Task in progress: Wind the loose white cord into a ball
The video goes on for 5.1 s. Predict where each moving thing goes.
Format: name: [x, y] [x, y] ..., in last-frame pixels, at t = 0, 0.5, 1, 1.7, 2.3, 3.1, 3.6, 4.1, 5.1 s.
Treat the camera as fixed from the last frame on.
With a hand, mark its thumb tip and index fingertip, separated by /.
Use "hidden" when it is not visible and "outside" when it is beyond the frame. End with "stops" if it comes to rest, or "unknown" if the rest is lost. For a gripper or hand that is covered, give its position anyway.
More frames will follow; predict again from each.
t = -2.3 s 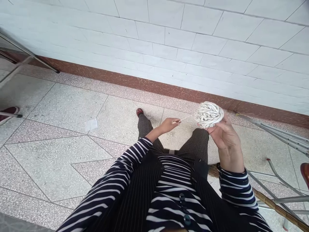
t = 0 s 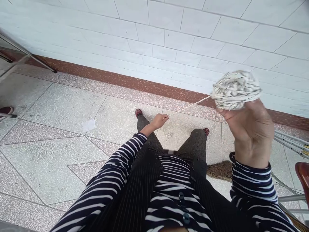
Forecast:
ball of white cord: [236, 90] [295, 76] [281, 76] [252, 82] [225, 89] [264, 78] outside outside [214, 96]
left hand: [168, 118]/[167, 122] [167, 120]/[167, 122] [171, 115]/[173, 114] [169, 129]/[170, 132] [202, 106]/[204, 109] [165, 123]/[167, 126] [169, 90]/[171, 93] [167, 19]/[188, 23] [182, 111]/[186, 108]

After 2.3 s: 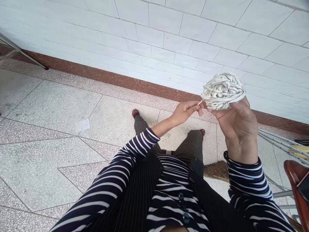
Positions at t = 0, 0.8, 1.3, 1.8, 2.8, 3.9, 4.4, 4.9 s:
ball of white cord: [223, 91] [258, 82] [297, 74] [301, 69] [213, 97] [225, 95] [290, 80] [299, 82]
left hand: [200, 107]/[203, 110] [164, 124]/[165, 127] [169, 91]/[170, 94] [173, 24]/[193, 29] [181, 112]/[184, 109] [173, 118]/[174, 120] [165, 119]/[162, 122] [164, 106]/[165, 103]
right hand: [229, 102]/[235, 88] [277, 100]/[300, 74] unknown

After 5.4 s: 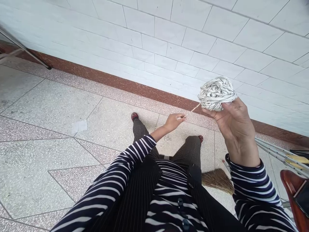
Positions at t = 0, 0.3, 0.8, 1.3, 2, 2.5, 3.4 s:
ball of white cord: [217, 93] [229, 93] [235, 93] [235, 94] [218, 101] [201, 104] [201, 106]
left hand: [186, 119]/[186, 119] [179, 118]/[179, 118] [174, 113]/[176, 116] [179, 127]/[177, 128] [174, 118]/[174, 122] [193, 112]/[192, 118] [184, 119]/[183, 123]
right hand: [220, 101]/[226, 90] [229, 102]/[238, 91] [240, 102]/[251, 89] [238, 102]/[243, 96] [223, 107]/[226, 98] [205, 108]/[206, 100] [207, 109]/[206, 105]

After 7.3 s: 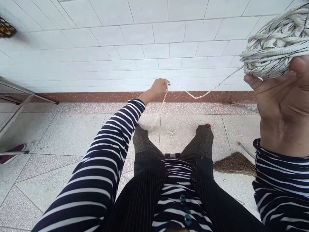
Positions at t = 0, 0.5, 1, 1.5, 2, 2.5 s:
ball of white cord: [276, 45] [254, 43] [262, 54] [240, 47] [255, 48] [238, 46]
left hand: [166, 85]/[170, 86] [144, 101]/[146, 105] [171, 92]/[174, 95] [147, 106]/[152, 108] [169, 98]/[173, 98] [143, 109]/[147, 110]
right hand: [281, 71]/[296, 57] [251, 68]/[264, 53] [257, 72]/[268, 63] [236, 69]/[245, 53] [251, 71]/[263, 68] [234, 69]/[244, 51]

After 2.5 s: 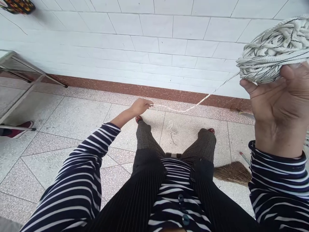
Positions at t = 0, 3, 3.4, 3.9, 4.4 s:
ball of white cord: [273, 52] [192, 39] [198, 70] [188, 105] [196, 112]
left hand: [151, 105]/[155, 106] [179, 103]/[183, 99] [178, 112]/[180, 118] [186, 116]/[187, 109] [180, 134]/[176, 140]
right hand: [270, 77]/[286, 58] [195, 46]/[191, 34] [195, 73]/[197, 70] [189, 110]/[189, 101] [194, 116]/[199, 106]

